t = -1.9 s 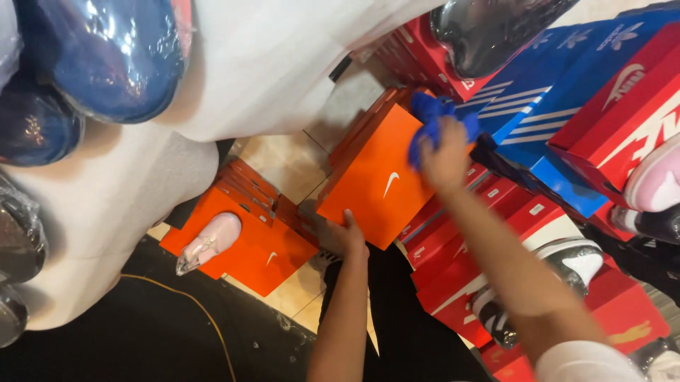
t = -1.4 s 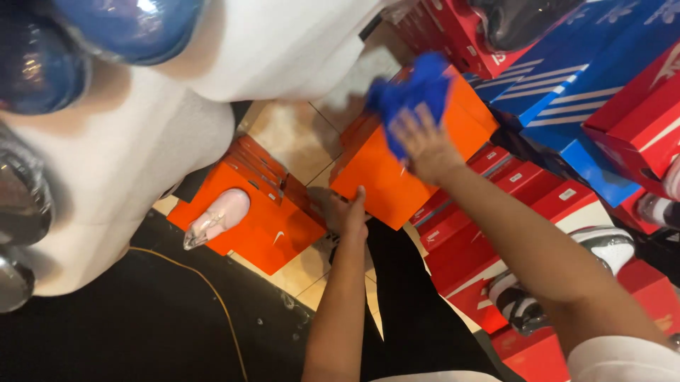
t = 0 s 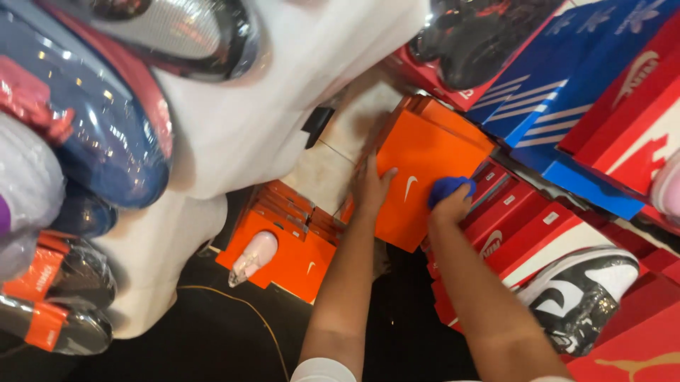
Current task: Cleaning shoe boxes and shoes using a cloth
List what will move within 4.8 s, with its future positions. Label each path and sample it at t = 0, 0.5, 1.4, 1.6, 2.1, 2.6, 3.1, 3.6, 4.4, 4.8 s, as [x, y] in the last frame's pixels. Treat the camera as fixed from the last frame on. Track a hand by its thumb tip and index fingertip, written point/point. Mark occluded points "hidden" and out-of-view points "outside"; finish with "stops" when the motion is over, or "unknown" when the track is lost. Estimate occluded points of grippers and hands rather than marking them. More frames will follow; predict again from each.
blue cloth: [448, 190] [459, 193] [443, 159] [434, 184] [406, 242] [368, 244] [416, 213] [427, 178] [398, 218] [384, 210]
orange Nike shoe box: [416, 180] [425, 188] [403, 184] [399, 179] [397, 177] [401, 174] [411, 179] [419, 179] [413, 180] [414, 175]
left hand: [397, 169]/[374, 150] [404, 165]/[381, 140] [385, 172]/[368, 150] [382, 169]/[362, 149] [382, 164]/[364, 144] [386, 163]/[369, 139] [388, 164]/[378, 142] [389, 161]/[387, 144] [384, 162]/[383, 145] [385, 158]/[382, 141]
right hand: [469, 179]/[464, 186] [476, 183]/[472, 197] [461, 149]/[452, 153] [446, 179]/[440, 184] [414, 246]/[407, 244] [381, 238]/[378, 237] [405, 215]/[428, 206] [402, 182]/[412, 161] [370, 226]/[381, 205] [360, 219]/[365, 194]

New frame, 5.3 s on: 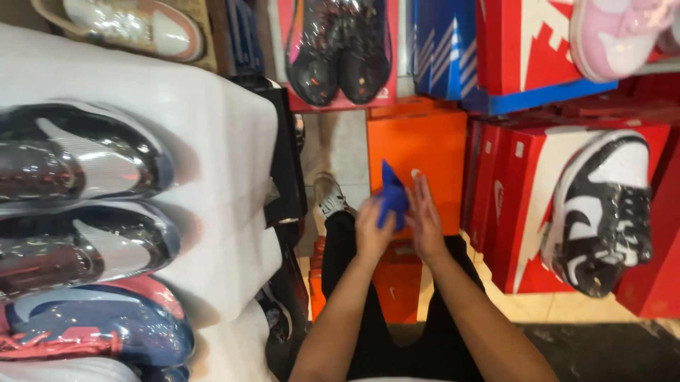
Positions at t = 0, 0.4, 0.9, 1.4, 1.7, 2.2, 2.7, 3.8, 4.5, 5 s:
blue cloth: [391, 199] [352, 216] [413, 164] [420, 160] [427, 207] [427, 205] [418, 224] [337, 272] [357, 262] [370, 259]
orange Nike shoe box: [415, 173] [410, 193] [404, 195] [407, 195] [403, 197] [404, 194] [397, 204] [396, 197] [396, 191] [393, 193]
left hand: [394, 212]/[387, 198] [354, 202]/[358, 185] [422, 189]/[420, 155] [439, 189]/[443, 157] [449, 250]/[455, 217] [445, 249]/[456, 216] [440, 269]/[448, 239] [326, 252]/[330, 259] [368, 239]/[359, 232] [363, 237]/[348, 233]
right hand: [425, 199]/[425, 176] [404, 225]/[429, 195] [415, 270]/[447, 223] [443, 269]/[453, 244] [445, 272]/[449, 251] [444, 275]/[449, 247] [447, 280]/[450, 251] [351, 239]/[388, 199] [379, 156]/[394, 122] [388, 168]/[398, 127]

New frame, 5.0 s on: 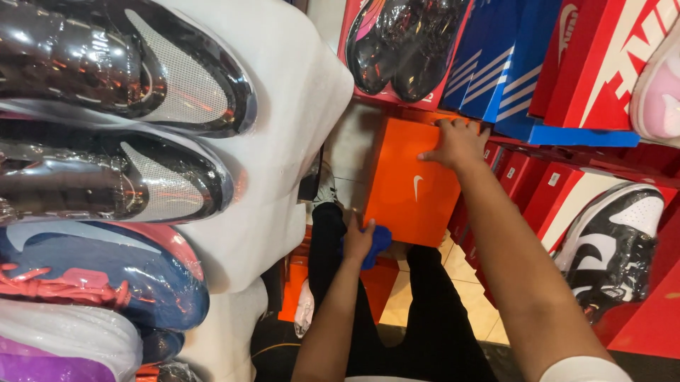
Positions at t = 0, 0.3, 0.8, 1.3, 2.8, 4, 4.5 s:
blue cloth: [372, 243] [378, 248] [285, 359] outside outside [324, 295] [323, 296]
orange Nike shoe box: [414, 184] [413, 182] [395, 306] outside outside [297, 271] [293, 270]
left hand: [373, 219]/[355, 214] [377, 214]/[382, 226] [267, 321]/[305, 310] outside outside [297, 299]/[312, 289] [296, 299]/[313, 293]
right hand: [421, 157]/[439, 123] [421, 157]/[438, 124] [527, 349]/[520, 247] outside outside [320, 257]/[319, 236] [312, 253]/[316, 231]

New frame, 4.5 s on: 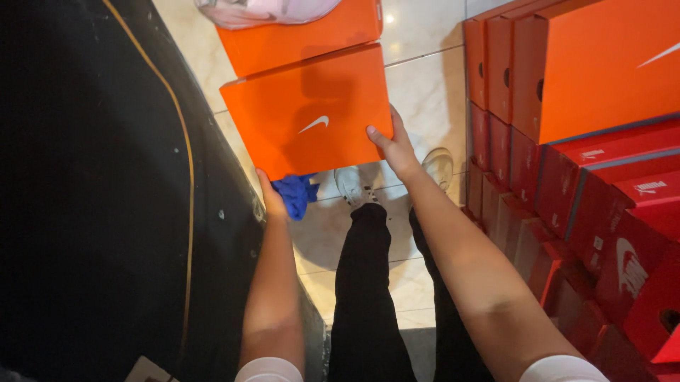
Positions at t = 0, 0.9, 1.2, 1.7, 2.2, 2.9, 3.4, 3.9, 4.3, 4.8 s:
blue cloth: [295, 194] [536, 248] outside outside outside hidden hidden hidden outside outside
orange Nike shoe box: [614, 69] [614, 69] [614, 69] [636, 15] [633, 12] hidden outside outside outside outside
left hand: [249, 161]/[283, 177] [482, 221]/[506, 197] outside outside/[513, 10] outside unknown
right hand: [360, 121]/[382, 99] [519, 301]/[563, 236] outside outside outside unknown

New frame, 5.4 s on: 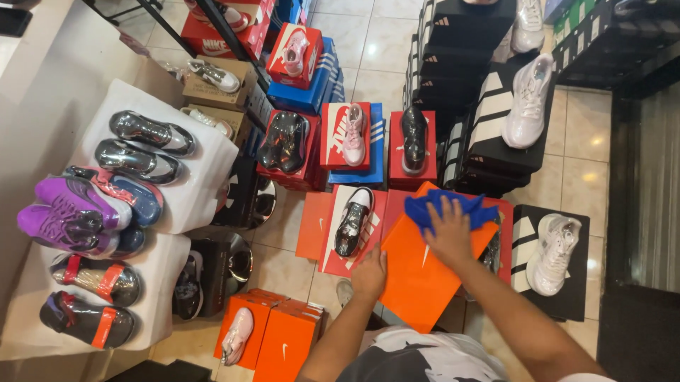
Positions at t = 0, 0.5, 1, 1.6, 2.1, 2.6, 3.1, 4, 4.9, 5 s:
blue cloth: [448, 211] [448, 221] [437, 191] [442, 178] [456, 195] [438, 208] [437, 200] [418, 256] [460, 207] [456, 228]
orange Nike shoe box: [430, 258] [425, 257] [419, 248] [418, 249] [417, 246] [414, 247] [413, 247] [415, 241] stops
left hand: [384, 255]/[377, 243] [382, 254]/[376, 247] [377, 256]/[368, 249] [376, 255]/[369, 249] [378, 257]/[368, 247] [376, 256]/[366, 250] [376, 257]/[365, 250] [373, 255]/[367, 248] [388, 230]/[372, 217] [388, 229]/[372, 217]
right hand: [425, 231]/[431, 203] [425, 242]/[427, 215] [416, 210]/[417, 184] [437, 183]/[445, 178] [442, 224]/[446, 199] [425, 239]/[428, 211] [425, 233]/[428, 203] [414, 295]/[404, 265] [449, 212]/[452, 212] [445, 232]/[448, 231]

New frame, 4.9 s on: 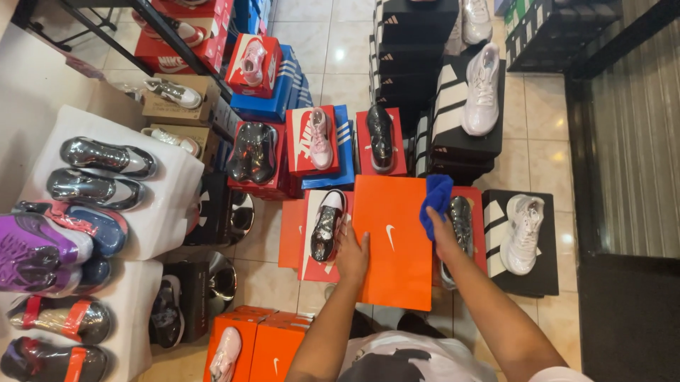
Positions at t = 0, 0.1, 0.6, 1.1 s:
blue cloth: [436, 202] [434, 224] [440, 204] [434, 205]
right hand: [425, 209]/[429, 208] [423, 229]/[428, 227] [425, 211]/[430, 208] [426, 211]/[429, 208]

